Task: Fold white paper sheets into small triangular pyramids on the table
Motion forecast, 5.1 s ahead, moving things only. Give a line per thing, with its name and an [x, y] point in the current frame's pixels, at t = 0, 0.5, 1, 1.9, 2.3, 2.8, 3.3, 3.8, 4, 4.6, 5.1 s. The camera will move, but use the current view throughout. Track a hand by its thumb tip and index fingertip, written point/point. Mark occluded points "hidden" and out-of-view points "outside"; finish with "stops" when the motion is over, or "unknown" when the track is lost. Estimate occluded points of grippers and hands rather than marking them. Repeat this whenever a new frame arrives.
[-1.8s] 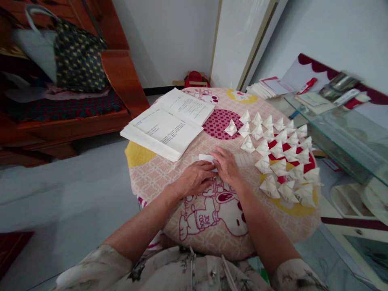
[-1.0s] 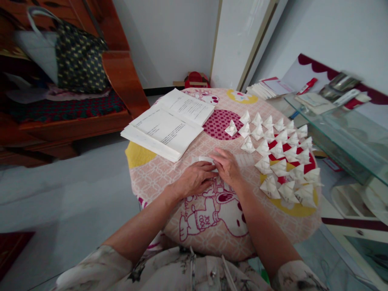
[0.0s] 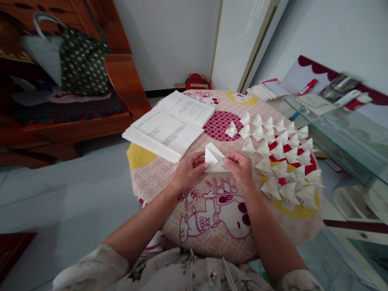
folded white paper sheet: [215, 160] [215, 163] [216, 167] [218, 170] [219, 170] [219, 169] [219, 169] [218, 169] [218, 169] [217, 167] [216, 166]
left hand: [210, 165]/[209, 152] [211, 165]/[214, 167] [212, 168]/[215, 170] [205, 172]/[211, 163] [211, 172]/[214, 175] [212, 176]/[214, 175] [210, 176]/[213, 175] [210, 176]/[213, 175] [209, 175]/[214, 173] [210, 177]/[218, 177] [211, 178]/[217, 178]
right hand: [224, 159]/[224, 161] [228, 157]/[226, 166] [224, 161]/[225, 168] [223, 169]/[218, 166] [222, 163]/[222, 160] [227, 164]/[224, 168] [233, 171]/[230, 175] [228, 172]/[228, 174] [226, 172]/[229, 177] [223, 175]/[226, 175] [223, 173]/[220, 176]

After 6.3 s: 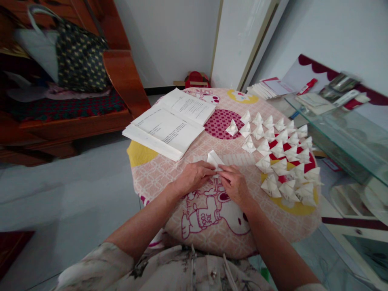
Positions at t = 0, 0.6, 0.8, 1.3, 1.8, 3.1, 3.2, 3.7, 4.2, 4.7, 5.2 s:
folded white paper sheet: [216, 162] [215, 158] [216, 162] [216, 165] [216, 166] [216, 164] [217, 161] [224, 158] [219, 163] [217, 160] [217, 157]
left hand: [212, 176]/[217, 175] [220, 178]/[227, 169] [216, 176]/[220, 166] [210, 173]/[216, 166] [210, 172]/[217, 166] [208, 162]/[212, 150] [209, 157]/[208, 141] [222, 155]/[225, 147] [218, 161]/[218, 161] [213, 155]/[213, 153] [215, 153]/[214, 152]
right hand: [221, 175]/[213, 175] [218, 179]/[211, 178] [219, 181]/[210, 178] [220, 185]/[211, 180] [225, 170]/[216, 166] [225, 167]/[227, 169] [226, 163]/[228, 166] [227, 157]/[229, 162] [223, 161]/[229, 166] [234, 162]/[233, 165] [230, 154]/[230, 159]

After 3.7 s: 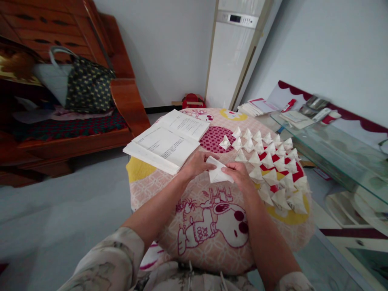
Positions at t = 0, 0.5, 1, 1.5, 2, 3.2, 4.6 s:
folded white paper sheet: [219, 171] [214, 175] [213, 172] [213, 170] [217, 168] [211, 180] [210, 167]
left hand: [217, 168]/[219, 160] [213, 173]/[213, 173] [208, 168]/[208, 166] [210, 166]/[209, 165] [205, 165]/[202, 166] [219, 171]/[214, 173] [218, 168]/[215, 169]
right hand: [221, 169]/[224, 174] [218, 174]/[224, 178] [228, 173]/[228, 177] [224, 167]/[224, 171] [230, 166]/[230, 170] [219, 173]/[221, 180] [217, 172]/[219, 178]

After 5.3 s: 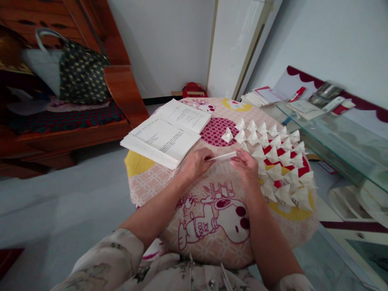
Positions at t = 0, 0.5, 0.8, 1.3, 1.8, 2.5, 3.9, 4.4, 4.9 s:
folded white paper sheet: [221, 157] [219, 169] [217, 170] [215, 169] [215, 169] [215, 169] [218, 169] [219, 168] [215, 166]
left hand: [213, 160]/[212, 162] [212, 172]/[213, 174] [208, 175]/[207, 177] [204, 168]/[202, 172] [204, 168]/[201, 170] [203, 168]/[200, 171] [207, 176]/[213, 174] [208, 181]/[219, 173] [208, 179]/[218, 174]
right hand: [231, 162]/[235, 149] [226, 178]/[222, 181] [226, 178]/[221, 182] [227, 172]/[226, 176] [226, 172]/[227, 176] [226, 171]/[227, 175] [228, 171]/[229, 174] [230, 168]/[227, 170] [221, 172]/[219, 174]

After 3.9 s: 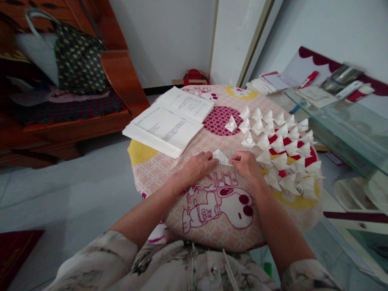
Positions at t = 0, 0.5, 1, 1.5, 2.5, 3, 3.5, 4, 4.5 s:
folded white paper sheet: [221, 158] [221, 158] [218, 156] [222, 158] [218, 156] [215, 156] [220, 159] [216, 184] [222, 193]
left hand: [210, 166]/[216, 163] [211, 170]/[222, 163] [210, 169]/[220, 163] [211, 168]/[220, 162] [211, 160]/[213, 157] [200, 158]/[209, 152] [205, 162]/[204, 153] [216, 182]/[211, 188] [215, 193]/[214, 198]
right hand: [231, 161]/[232, 163] [233, 158]/[230, 159] [224, 162]/[222, 164] [243, 164]/[240, 166] [221, 162]/[221, 162] [222, 160]/[222, 155] [224, 166]/[234, 168] [233, 187]/[235, 183] [235, 202]/[234, 191]

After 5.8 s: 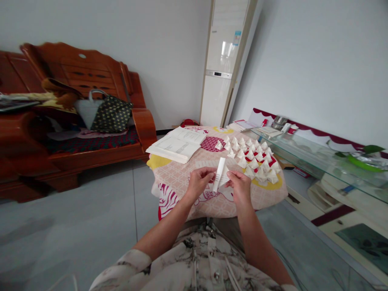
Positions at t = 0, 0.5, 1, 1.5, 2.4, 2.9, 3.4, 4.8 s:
folded white paper sheet: [221, 175] [220, 178] [217, 176] [217, 178] [214, 175] [215, 180] stops
left hand: [217, 174]/[217, 172] [219, 175]/[218, 177] [215, 175]/[213, 172] [216, 174]/[212, 172] [213, 172]/[211, 175] [214, 175]/[213, 179] [213, 178]/[213, 182] [215, 184]/[217, 175]
right hand: [227, 172]/[226, 173] [222, 175]/[222, 175] [223, 173]/[221, 174] [222, 174]/[222, 176] [221, 176]/[218, 176] [218, 170]/[213, 173] [216, 176]/[216, 181] [220, 173]/[218, 175]

